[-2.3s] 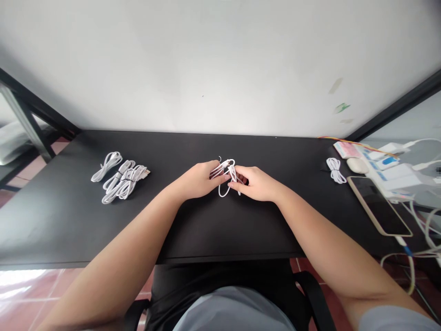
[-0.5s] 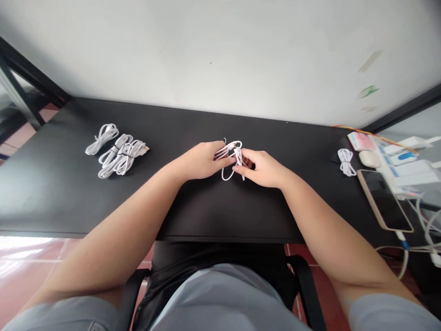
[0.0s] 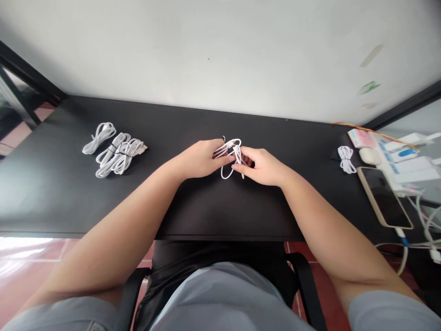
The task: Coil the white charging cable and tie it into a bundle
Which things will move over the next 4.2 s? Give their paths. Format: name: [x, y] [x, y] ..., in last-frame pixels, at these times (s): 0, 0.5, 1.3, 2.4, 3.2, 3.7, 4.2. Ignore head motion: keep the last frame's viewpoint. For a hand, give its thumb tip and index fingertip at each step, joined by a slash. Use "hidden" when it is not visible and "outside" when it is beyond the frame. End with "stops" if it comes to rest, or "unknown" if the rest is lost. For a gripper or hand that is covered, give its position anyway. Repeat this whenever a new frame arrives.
white charging cable: [231, 154] [231, 154] [231, 155] [234, 154] [237, 149] [234, 144] [232, 146]
left hand: [234, 158]/[220, 159] [234, 158]/[219, 159] [235, 156]/[220, 160] [232, 154]/[219, 159] [245, 161]/[239, 157] [240, 144]/[230, 146] [229, 125]/[231, 141]
right hand: [234, 168]/[238, 166] [233, 168]/[237, 166] [234, 167]/[239, 166] [237, 154]/[241, 162] [236, 158]/[233, 159] [241, 151]/[234, 153] [240, 151]/[237, 152]

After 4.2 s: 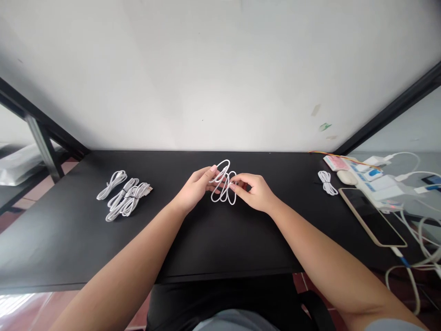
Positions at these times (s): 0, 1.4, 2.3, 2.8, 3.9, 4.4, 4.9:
left hand: [219, 168]/[223, 178] [213, 166]/[214, 164] [212, 163]/[212, 163] [213, 168]/[210, 166] [214, 196]/[208, 199] [211, 183]/[219, 173] [214, 171]/[219, 180]
right hand: [230, 186]/[229, 186] [236, 174]/[235, 174] [245, 165]/[236, 169] [243, 166]/[235, 167] [242, 168]/[234, 170] stops

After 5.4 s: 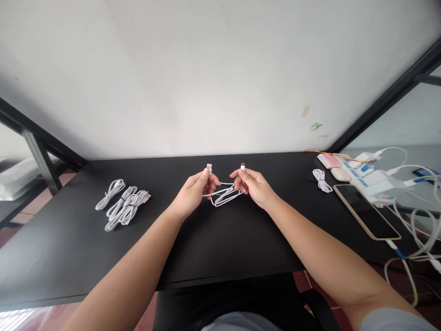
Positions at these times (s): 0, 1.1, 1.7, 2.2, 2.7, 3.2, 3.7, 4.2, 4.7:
white charging cable: [225, 191] [223, 195] [222, 192] [224, 186] [224, 185] [225, 180] [221, 176] stops
left hand: [209, 169]/[217, 185] [205, 167]/[218, 182] [210, 171]/[217, 179] [214, 175]/[215, 179] [215, 175]/[215, 176] [215, 178]/[216, 175] stops
right hand: [239, 169]/[231, 177] [238, 171]/[229, 181] [242, 167]/[236, 176] [241, 170]/[232, 170] [241, 169]/[233, 172] [243, 170]/[237, 176] [241, 175]/[234, 166] stops

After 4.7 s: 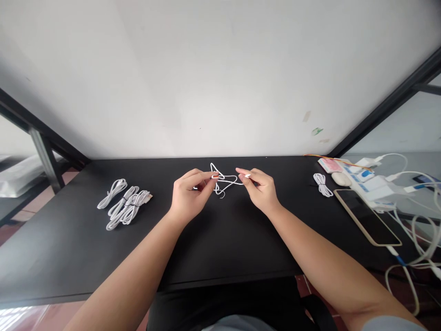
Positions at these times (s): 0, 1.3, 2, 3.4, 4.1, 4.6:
white charging cable: [223, 180] [222, 194] [225, 196] stops
left hand: [215, 180]/[219, 174] [205, 175]/[207, 179] [222, 190]/[215, 193] [223, 195]/[217, 198] stops
right hand: [242, 176]/[236, 170] [237, 179]/[234, 188] [228, 193]/[230, 193] [228, 192]/[229, 197] [226, 195]/[228, 200] [225, 197]/[229, 201]

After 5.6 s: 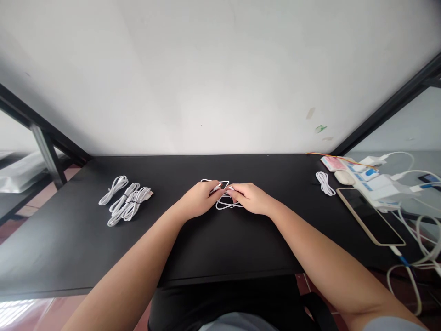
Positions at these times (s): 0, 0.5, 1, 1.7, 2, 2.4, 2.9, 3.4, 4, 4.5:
white charging cable: [225, 195] [225, 194] [226, 195] [224, 192] [224, 192] [224, 189] [225, 182] [227, 174] stops
left hand: [225, 190]/[214, 198] [228, 203]/[212, 200] [214, 204]/[210, 203] [215, 196]/[212, 197] [215, 195]/[211, 196] [218, 192]/[212, 194] [222, 179]/[212, 191] [214, 173]/[210, 185] [208, 180]/[201, 183] [204, 177]/[200, 184]
right hand: [228, 191]/[236, 202] [228, 188]/[230, 199] [227, 189]/[233, 200] [227, 188]/[227, 199] [227, 186]/[231, 198] [229, 184]/[228, 195] [234, 175]/[232, 189] [245, 168]/[241, 183] [247, 166]/[242, 181] [248, 165]/[243, 179]

